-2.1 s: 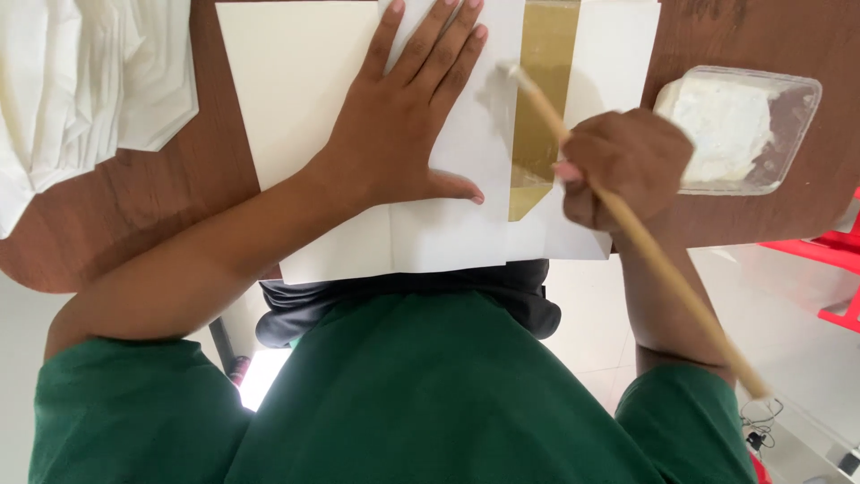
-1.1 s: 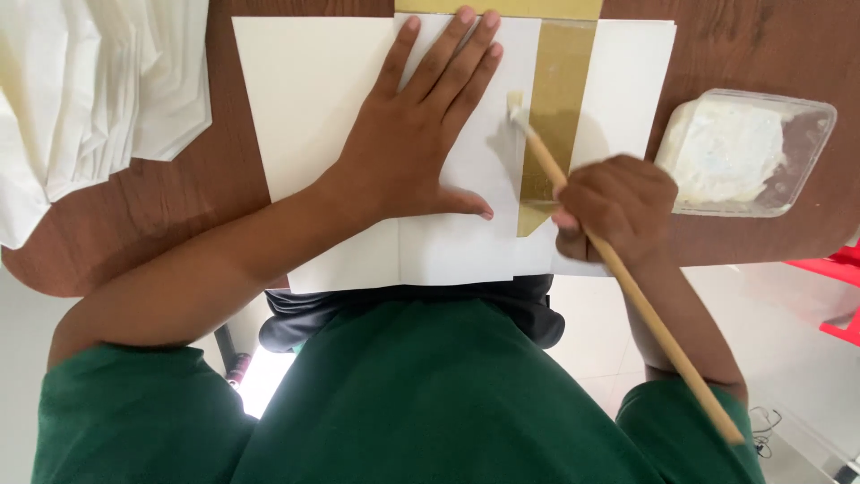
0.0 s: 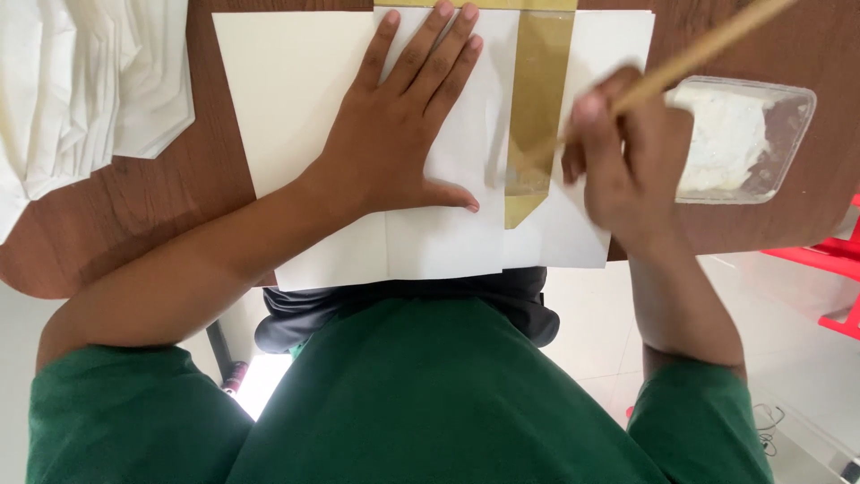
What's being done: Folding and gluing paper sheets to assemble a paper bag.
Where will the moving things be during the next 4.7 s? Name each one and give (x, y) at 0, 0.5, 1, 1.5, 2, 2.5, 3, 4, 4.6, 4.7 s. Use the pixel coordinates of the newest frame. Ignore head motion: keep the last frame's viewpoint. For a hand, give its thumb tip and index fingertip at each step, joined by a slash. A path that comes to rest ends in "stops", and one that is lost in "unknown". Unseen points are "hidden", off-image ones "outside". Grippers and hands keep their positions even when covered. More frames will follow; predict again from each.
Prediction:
wooden-handled glue brush: (632, 97) (589, 219) (625, 36) (576, 178) (668, 186) (646, 14) (600, 157) (648, 239) (661, 250) (675, 196)
right hand: (589, 95)/(578, 146) (550, 187)/(553, 188) (608, 25)/(595, 56) (541, 146)/(551, 132) (591, 180)/(588, 222) outside/(610, 46) (565, 128)/(560, 127) (564, 193)/(565, 195) (576, 233)/(573, 238) (616, 199)/(589, 213)

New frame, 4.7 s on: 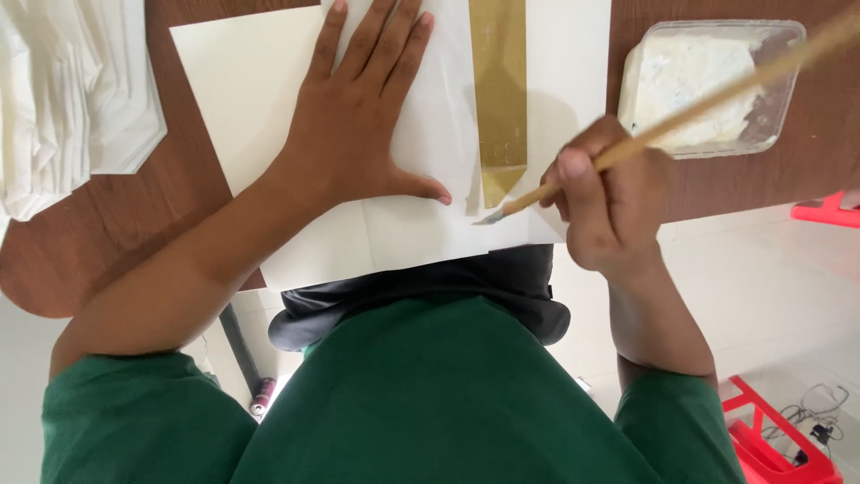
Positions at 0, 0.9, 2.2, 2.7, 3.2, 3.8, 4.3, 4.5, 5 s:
wooden-handled glue brush: (634, 142) (613, 234) (597, 183) (595, 147) (618, 193) (754, 284) outside (825, 267) (721, 305)
clear plastic tub of white paste: (711, 90) (711, 90) (711, 90) (711, 90) (711, 90) (711, 90) (711, 90) (705, 107) (740, 144)
right hand: (572, 153)/(554, 175) (538, 194)/(533, 201) (526, 140)/(516, 136) (521, 109)/(512, 108) (562, 163)/(544, 164) (778, 297)/(743, 272) outside (853, 281)/(837, 273) (689, 275)/(691, 265)

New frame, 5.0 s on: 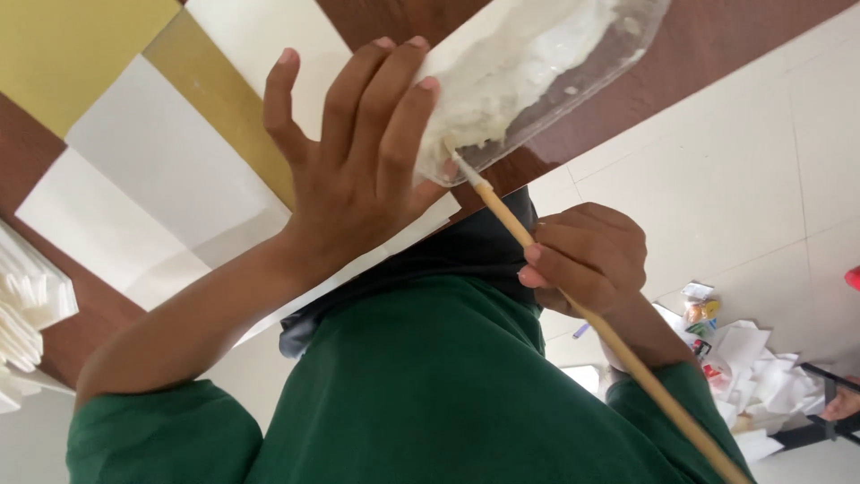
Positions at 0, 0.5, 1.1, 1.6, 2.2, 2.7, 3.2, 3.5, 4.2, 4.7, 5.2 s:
wooden-handled glue brush: (578, 298) (602, 254) (674, 240) (671, 237) (626, 251) (680, 154) (446, 263) (393, 348) (378, 388) (379, 387) (200, 227)
clear plastic tub of white paste: (531, 74) (525, 67) (520, 66) (522, 63) (517, 58) (498, 34) (485, 34) stops
left hand: (440, 119)/(425, 93) (460, 148)/(413, 96) (457, 140)/(411, 99) (452, 139)/(414, 99) (457, 137)/(411, 88) (481, 153)/outside (237, 269)/(172, 235) (263, 264)/(178, 207) (270, 261)/(171, 208) stops
right hand: (528, 270)/(536, 252) (560, 233)/(549, 223) (649, 227)/(625, 204) (662, 231)/(650, 205) (604, 207)/(583, 195) (685, 144)/(647, 148) (438, 270)/(450, 245) (345, 324)/(361, 297) (336, 350)/(351, 340) (337, 347)/(341, 337) (169, 242)/(225, 220)

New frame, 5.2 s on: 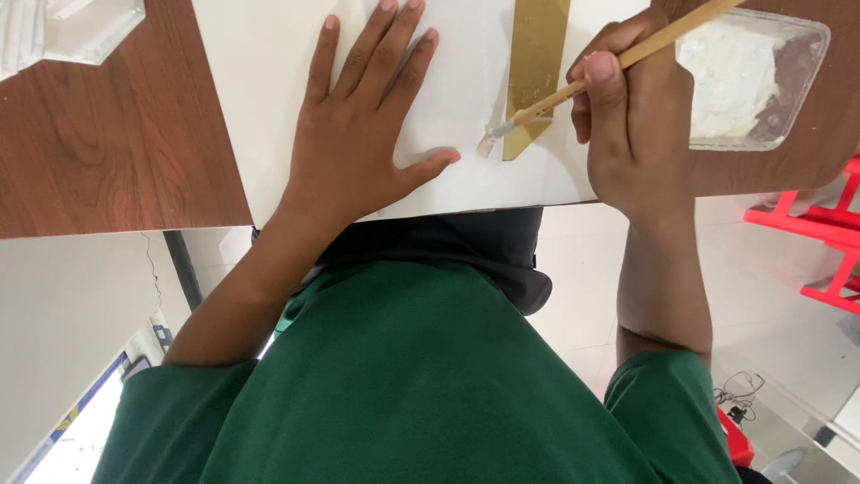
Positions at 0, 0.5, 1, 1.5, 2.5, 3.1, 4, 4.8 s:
wooden-handled glue brush: (618, 62) (586, 277) (590, 282) (581, 289) (658, 235) (646, 261) (639, 252) (739, 86)
left hand: (460, 148)/(433, 32) (470, 145)/(436, 31) (469, 143)/(436, 30) (464, 141)/(439, 28) (465, 143)/(439, 27) (467, 145)/(440, 28) (567, 239)/(583, 197) outside/(740, 17)
right hand: (605, 54)/(590, 73) (551, 237)/(547, 221) (554, 231)/(547, 232) (550, 244)/(540, 234) (607, 193)/(584, 202) (611, 227)/(577, 210) (628, 237)/(643, 241) (817, 151)/(820, 168)

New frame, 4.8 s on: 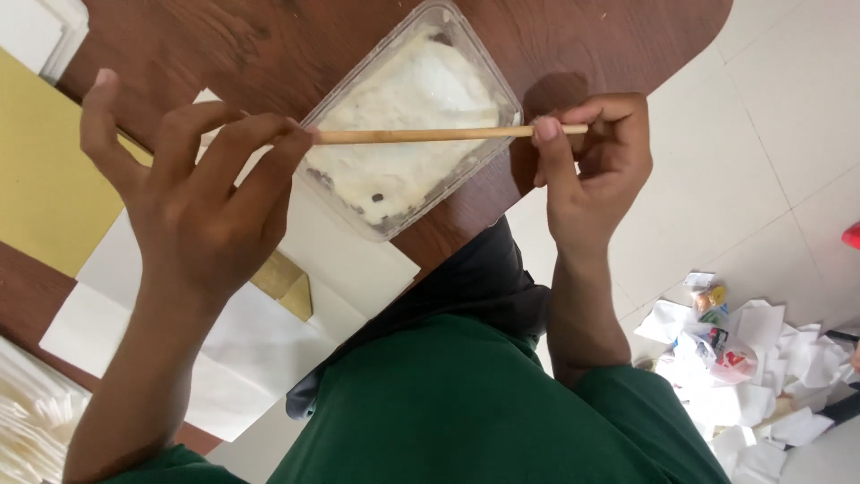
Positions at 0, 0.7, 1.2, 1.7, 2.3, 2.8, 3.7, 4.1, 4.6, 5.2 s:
wooden-handled glue brush: (403, 136) (408, 113) stops
white paper sheet for the bag: (228, 276) (228, 276) (228, 276) (238, 295) (225, 299) (217, 298) (237, 281) (215, 297) (219, 306) (227, 319)
left hand: (290, 115)/(297, 146) (144, 294)/(145, 281) (199, 314)/(152, 291) (196, 311)/(142, 292) (205, 321)/(144, 278) (195, 325)/(139, 276) (223, 313)/(147, 270) (225, 310)/(143, 271) (240, 305)/(150, 273) (296, 401)/(226, 325)
right hand: (545, 116)/(571, 125) (491, 241)/(503, 239) (338, 309)/(354, 261) (251, 354)/(263, 319) (178, 302)/(188, 310) (186, 291)/(189, 303) (341, 354)/(328, 343) (314, 361)/(315, 364) (268, 341)/(224, 275) (306, 342)/(302, 319)

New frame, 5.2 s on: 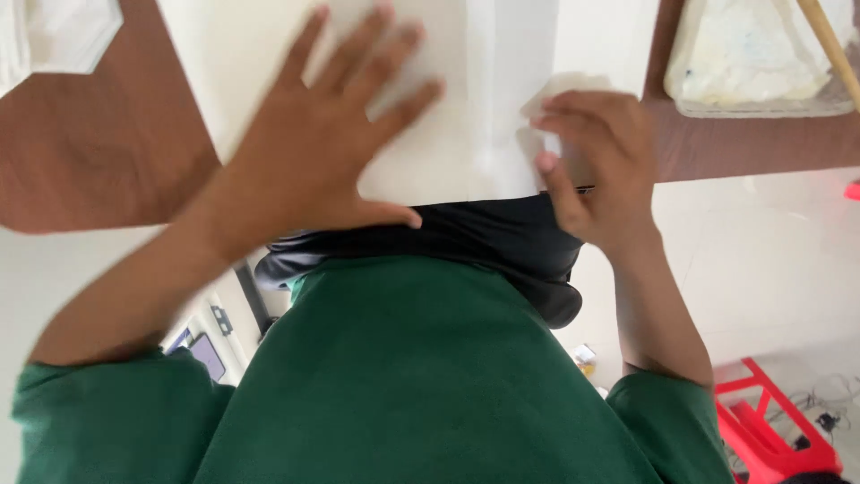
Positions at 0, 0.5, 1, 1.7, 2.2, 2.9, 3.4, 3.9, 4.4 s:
white paper sheet for the bag: (454, 60) (441, 58) (441, 51) (437, 48) stops
left hand: (425, 215)/(440, 68) (370, 166)/(411, 139) (383, 160)/(410, 74) (423, 149)/(409, 125) (419, 144)/(380, 113) (431, 93)/(386, 80) (428, 40)/(402, 42) (441, 19)/(421, 23) outside/(407, 6)
right hand: (541, 151)/(534, 128) (537, 132)/(536, 111) (509, 142)/(516, 124) (513, 127)/(519, 121) (489, 80)/(498, 100) (456, 44)/(472, 67) (458, 30)/(470, 40) (463, 23)/(467, 34) (473, 18)/(495, 57)

